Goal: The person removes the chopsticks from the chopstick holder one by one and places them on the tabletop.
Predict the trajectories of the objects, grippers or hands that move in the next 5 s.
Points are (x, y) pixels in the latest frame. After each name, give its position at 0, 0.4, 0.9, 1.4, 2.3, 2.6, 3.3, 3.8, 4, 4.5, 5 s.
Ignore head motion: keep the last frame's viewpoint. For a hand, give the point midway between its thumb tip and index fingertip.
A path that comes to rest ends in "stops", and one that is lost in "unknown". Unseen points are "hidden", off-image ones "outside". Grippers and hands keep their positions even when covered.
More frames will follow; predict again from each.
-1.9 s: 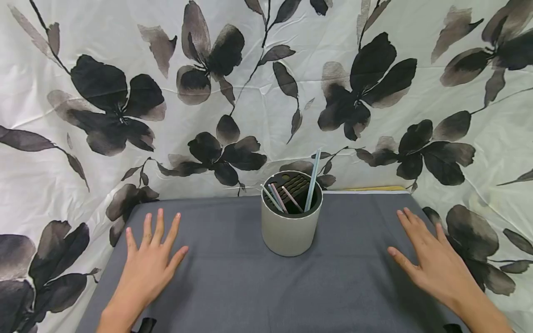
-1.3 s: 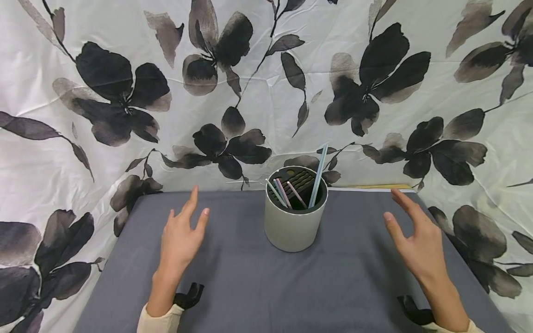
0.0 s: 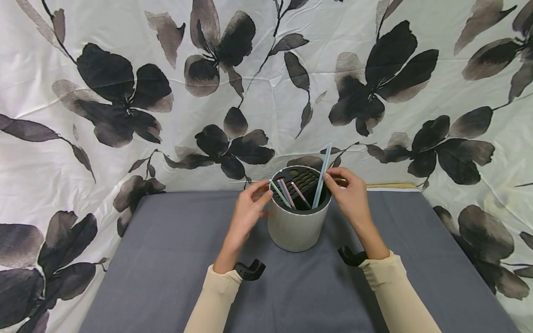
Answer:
pale green chopstick: (323, 176) (325, 176) (343, 158) (380, 151) (348, 239) (342, 247) (337, 254) stops
right hand: (331, 174) (333, 168) (353, 148) (394, 136) (352, 215) (346, 229) (340, 238) (340, 236) (341, 233) (342, 196) (331, 176)

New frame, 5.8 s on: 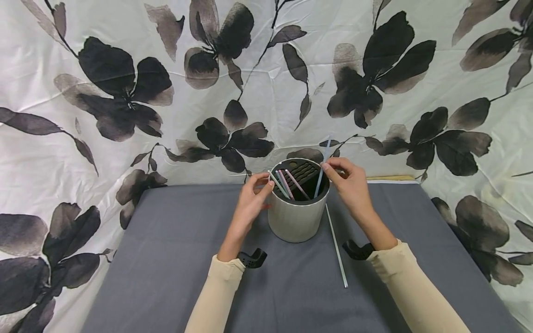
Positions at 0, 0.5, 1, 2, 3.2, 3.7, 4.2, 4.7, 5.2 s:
light blue chopstick: (322, 168) (336, 159) (371, 146) (362, 227) (362, 244) (362, 244) (361, 249) stops
right hand: (329, 164) (346, 152) (380, 137) (365, 207) (366, 229) (365, 229) (359, 212) (339, 192) (311, 188)

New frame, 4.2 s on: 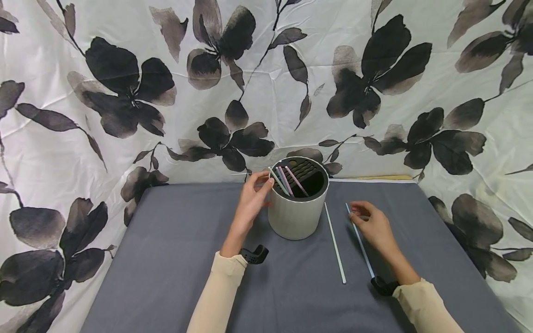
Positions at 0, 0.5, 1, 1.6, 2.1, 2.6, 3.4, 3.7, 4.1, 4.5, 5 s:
pink chopstick: (297, 181) (297, 181) (297, 181) (295, 182) (302, 174) (321, 162) (373, 156) (374, 166) (368, 191) (370, 219) (383, 241)
right hand: (358, 210) (337, 190) (310, 186) (303, 187) (309, 179) (327, 163) (381, 152) (385, 160) (380, 181) (375, 204) (386, 224)

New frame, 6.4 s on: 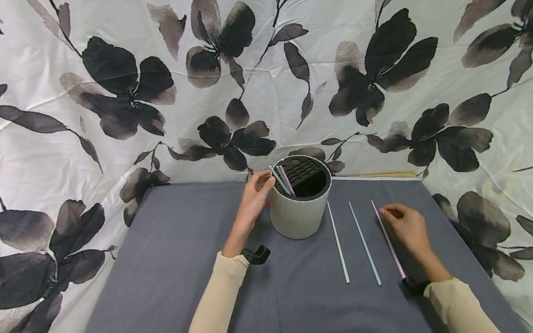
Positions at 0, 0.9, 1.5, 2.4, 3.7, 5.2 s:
pink chopstick: (288, 181) (288, 181) (288, 181) (305, 171) (372, 181) (403, 245)
right hand: (389, 210) (331, 195) (297, 192) (309, 176) (379, 169) (407, 232)

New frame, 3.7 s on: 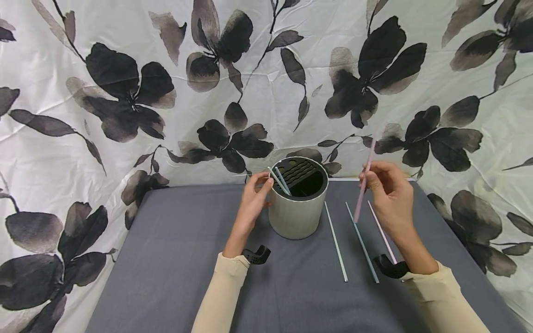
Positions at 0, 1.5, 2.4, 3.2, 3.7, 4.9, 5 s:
pink chopstick: (365, 180) (397, 244) (401, 245) stops
light blue chopstick: (283, 181) (283, 181) (283, 181) (283, 181) (283, 181) (310, 170) (314, 169)
right hand: (373, 170) (402, 233) (395, 212) (349, 196) (308, 193) (313, 174) (318, 171)

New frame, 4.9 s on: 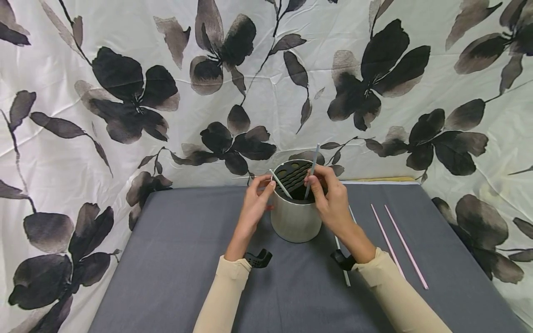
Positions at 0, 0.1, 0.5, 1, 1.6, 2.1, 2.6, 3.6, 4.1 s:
light blue chopstick: (312, 171) (316, 170) (342, 165) (360, 161) (375, 174) (376, 212) (375, 234) (374, 241) (374, 241)
right hand: (315, 175) (321, 172) (347, 162) (373, 151) (384, 163) (381, 197) (376, 217) (376, 226) (375, 224)

